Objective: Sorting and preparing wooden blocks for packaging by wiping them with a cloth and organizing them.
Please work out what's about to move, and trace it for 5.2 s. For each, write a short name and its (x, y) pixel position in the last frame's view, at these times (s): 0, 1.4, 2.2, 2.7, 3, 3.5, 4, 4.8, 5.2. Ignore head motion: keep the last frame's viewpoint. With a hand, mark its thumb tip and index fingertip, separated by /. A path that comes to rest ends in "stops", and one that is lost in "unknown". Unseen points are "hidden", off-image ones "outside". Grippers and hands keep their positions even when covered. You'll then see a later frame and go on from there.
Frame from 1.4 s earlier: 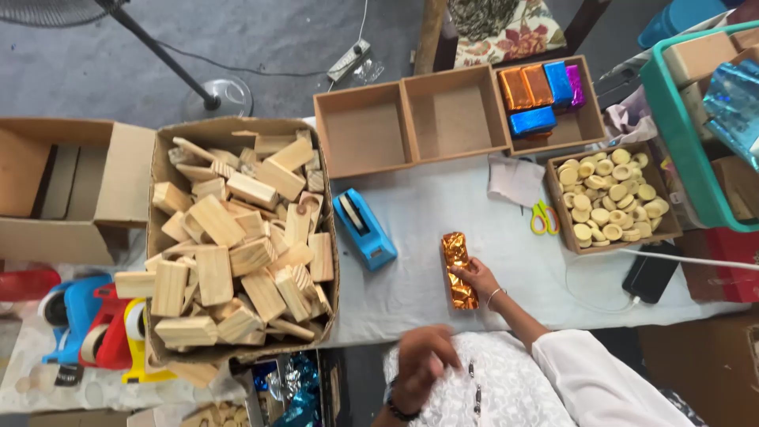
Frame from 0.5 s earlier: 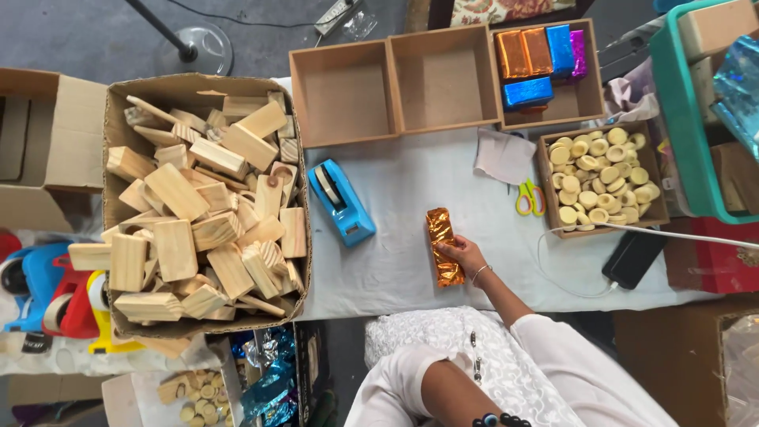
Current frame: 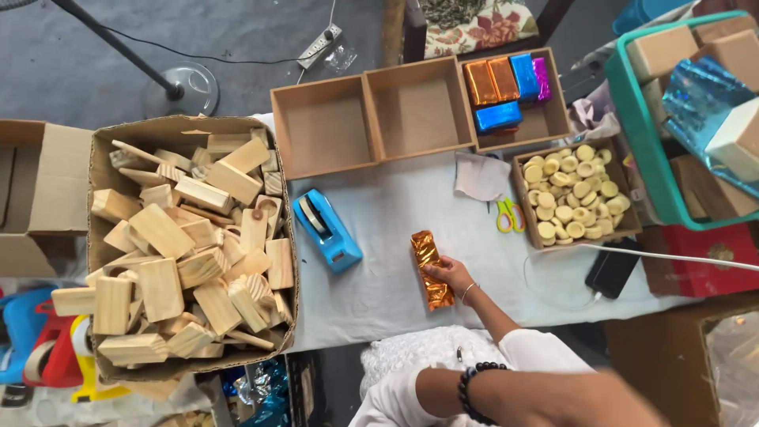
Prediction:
orange foil-wrapped block: (432, 270) (486, 257) (491, 264) (497, 270) (505, 261) (498, 264) (502, 263) (437, 279) (430, 257)
left hand: outside (435, 316)/(420, 289) (423, 319)/(447, 291) (401, 332)/(411, 321) (317, 327)/(313, 326) (396, 308)/(400, 289) (432, 300)/(437, 295) (436, 259)/(441, 256) (426, 246)/(427, 236)
right hand: (425, 266)/(425, 263) (478, 256)/(486, 248) (484, 263)/(497, 251) (491, 268)/(504, 263) (500, 255)/(505, 253) (495, 257)/(500, 256) (500, 256)/(504, 254) (434, 278)/(439, 261) (430, 258)/(430, 238)

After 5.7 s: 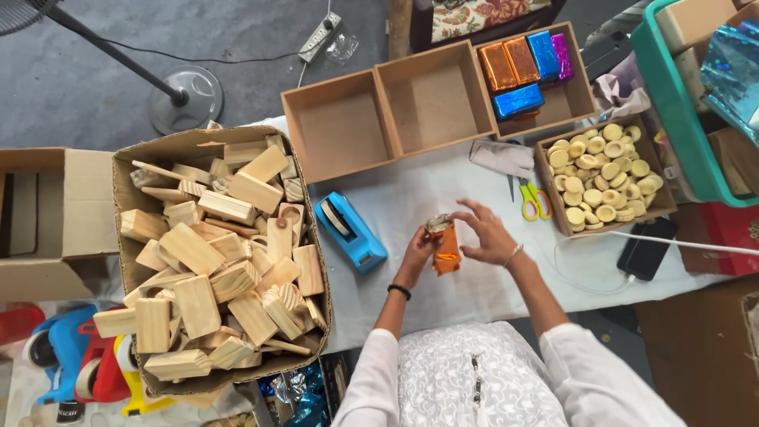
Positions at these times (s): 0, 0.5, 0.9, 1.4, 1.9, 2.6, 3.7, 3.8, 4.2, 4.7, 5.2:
orange foil-wrapped block: (444, 244) (439, 256) (434, 246) (435, 241) (437, 263) (437, 291) (433, 250) (434, 252) (438, 259) (438, 253) (441, 252)
left hand: (441, 238)/(438, 221) (437, 231)/(442, 235) (428, 229)/(436, 232) (419, 224)/(427, 222) (428, 241)/(443, 245) (434, 267)/(452, 274) (425, 253)/(423, 244) (423, 252)/(424, 246) (417, 253)/(425, 256) (421, 248)/(429, 252) (430, 251)/(430, 248)
right hand: (463, 251)/(452, 218) (447, 244)/(442, 226) (452, 210)/(446, 210) (446, 234)/(436, 227) (453, 237)/(444, 221) (450, 259)/(443, 259) (489, 238)/(494, 223) (484, 248)/(487, 225) (486, 256)/(490, 231) (489, 252)/(492, 230) (489, 249)/(494, 228)

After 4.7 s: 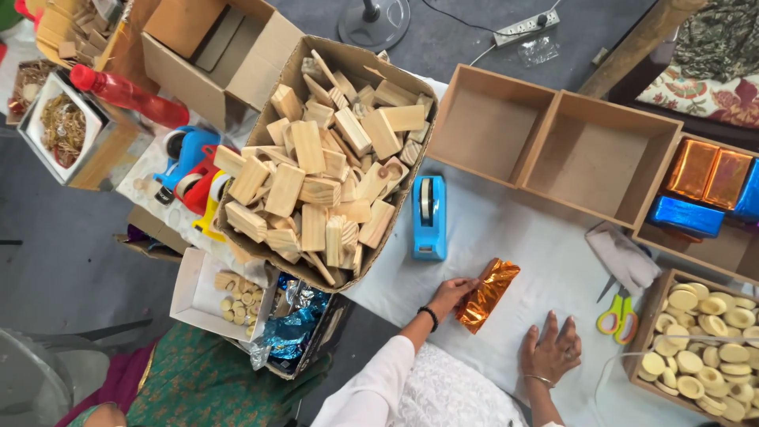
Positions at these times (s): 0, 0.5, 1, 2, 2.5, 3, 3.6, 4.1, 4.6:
orange foil-wrapped block: (486, 294) (490, 295) (485, 295) (489, 318) (505, 312) (525, 306) (520, 283) (510, 288) (500, 289)
left hand: (475, 279)/(478, 287) (480, 288)/(482, 284) (475, 286)/(478, 285) (498, 300)/(500, 296) (503, 314)/(505, 289) (526, 301)/(525, 286) (524, 282)/(531, 275) (498, 286)/(507, 273) (486, 274)/(494, 250)
right hand: (533, 329)/(551, 313) (534, 327)/(554, 313) (532, 326)/(551, 315) (500, 311)/(501, 300) (510, 317)/(515, 301) (531, 304)/(535, 296) (528, 288)/(534, 276) (508, 287)/(512, 276) (509, 284)/(513, 272)

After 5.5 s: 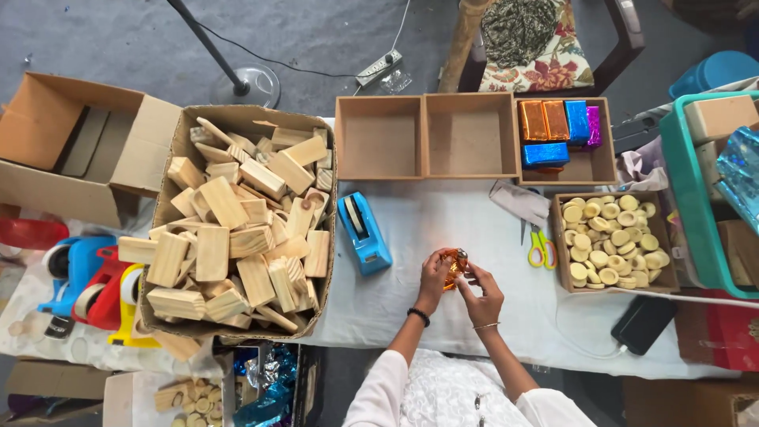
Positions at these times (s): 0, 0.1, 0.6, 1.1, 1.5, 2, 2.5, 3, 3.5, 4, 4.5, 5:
left hand: (449, 258)/(454, 253) (451, 258)/(454, 254) (451, 260)/(453, 255) (449, 260)/(455, 255) (462, 262)/(451, 255) (448, 250)/(445, 249) (445, 260)/(445, 256) (450, 272)/(447, 261) (452, 274)/(452, 264) (456, 278)/(456, 272) (465, 269)/(463, 260) (466, 270)/(462, 261)
right hand: (457, 278)/(469, 260) (461, 273)/(471, 260) (462, 266)/(470, 261) (458, 276)/(457, 266) (451, 282)/(454, 271) (452, 283)/(450, 268) (457, 271)/(459, 260) (456, 264)/(454, 261) (470, 272)/(460, 266) (373, 248)/(375, 246) (380, 248)/(382, 248) (378, 259)/(395, 249)

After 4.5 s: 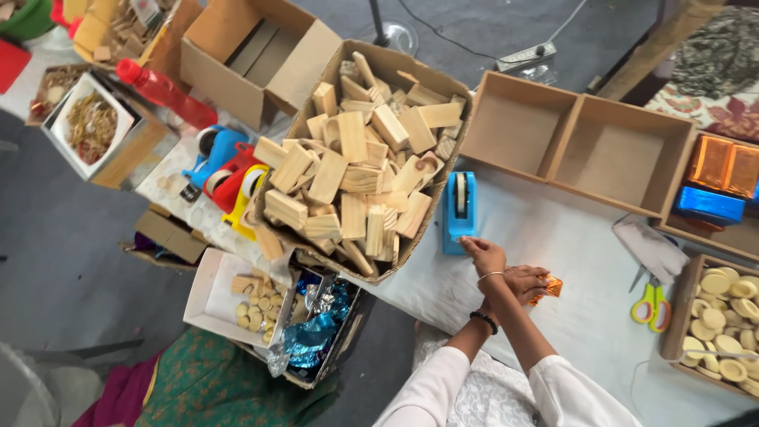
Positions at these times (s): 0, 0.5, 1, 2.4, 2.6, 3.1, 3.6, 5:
orange foil-wrapped block: (546, 288) (548, 289) (512, 280) (529, 287) (530, 287) (518, 261) (502, 270) (528, 265)
left hand: (546, 293)/(547, 283) (547, 295)/(546, 284) (531, 288)/(525, 271) (532, 291)/(534, 274) (533, 290)/(535, 273) (512, 255)/(504, 238) (502, 292)/(486, 258) (532, 280)/(520, 250)
right hand: (464, 237)/(464, 238) (457, 247)/(479, 244) (511, 260)/(530, 251) (532, 293)/(561, 296) (530, 315)/(551, 313) (531, 327)/(542, 325) (529, 294)/(542, 277) (575, 294)/(564, 303)

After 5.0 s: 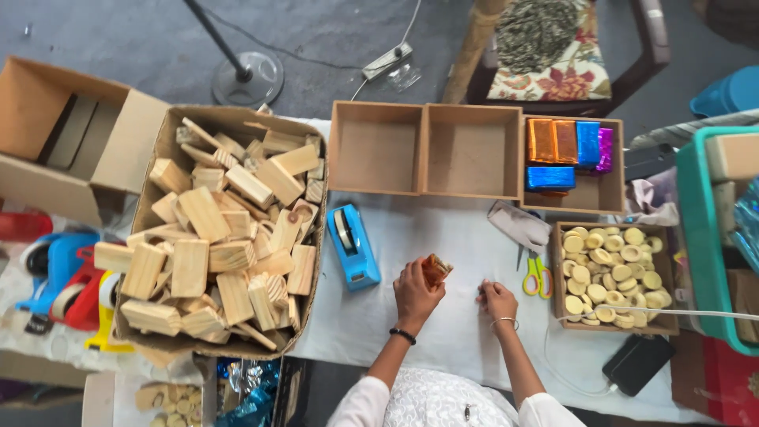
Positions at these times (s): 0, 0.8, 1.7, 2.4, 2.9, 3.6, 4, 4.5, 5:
left hand: (442, 284)/(423, 260) (430, 269)/(423, 253) (436, 282)/(437, 257) (432, 268)/(433, 257) (425, 265)/(436, 253) (422, 266)/(430, 253) (430, 266)/(434, 258) stops
right hand: (485, 279)/(479, 289) (436, 285)/(445, 268) (439, 280)/(444, 260) (441, 268)/(444, 259) (434, 267)/(439, 261) (434, 266)/(439, 263) (442, 266)/(456, 266) (449, 272)/(455, 265) (450, 275)/(449, 265)

